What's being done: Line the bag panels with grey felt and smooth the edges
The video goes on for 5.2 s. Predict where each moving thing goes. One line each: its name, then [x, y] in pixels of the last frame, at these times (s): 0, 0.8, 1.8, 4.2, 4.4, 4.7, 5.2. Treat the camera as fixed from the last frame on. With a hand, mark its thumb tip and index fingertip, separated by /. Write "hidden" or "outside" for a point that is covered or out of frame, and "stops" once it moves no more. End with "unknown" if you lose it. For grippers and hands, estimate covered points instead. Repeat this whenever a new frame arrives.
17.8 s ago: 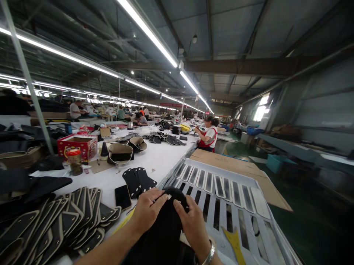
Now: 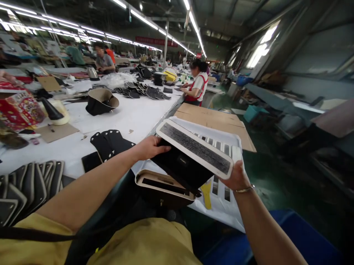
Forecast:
black insert with white-edged grey felt panel: [192, 153] [173, 156] [166, 167] [175, 176] [175, 177] [175, 177] [167, 177]
left hand: [170, 150]/[172, 147] [156, 169]/[158, 160] [146, 170]/[154, 159] unknown
right hand: [238, 157]/[211, 154] [187, 171]/[186, 156] [179, 183]/[177, 168] [197, 190]/[192, 170] [198, 190]/[193, 171] [195, 190]/[191, 170] [195, 185]/[181, 172]

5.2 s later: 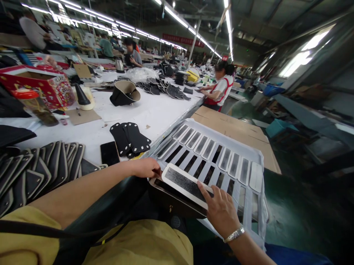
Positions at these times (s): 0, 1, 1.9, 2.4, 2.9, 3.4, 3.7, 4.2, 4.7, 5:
black bag shell with beige interior: [174, 202] [173, 203] [170, 202] [173, 202] [172, 200] [171, 198] [171, 197] [170, 192] [169, 193] [172, 195]
black insert with white-edged grey felt panel: [186, 185] [177, 187] [174, 187] [174, 188] [173, 187] [172, 189] [172, 186] [165, 181] stops
left hand: [156, 177]/[159, 178] [150, 188]/[151, 190] [150, 192]/[149, 194] [151, 188]/[152, 190] stops
right hand: [213, 199]/[199, 181] [204, 195]/[189, 181] [182, 205]/[192, 180] [192, 193]/[190, 184] [190, 192]/[191, 190] [188, 190]/[189, 191] [185, 193]/[183, 184] [165, 175]/[165, 180] stops

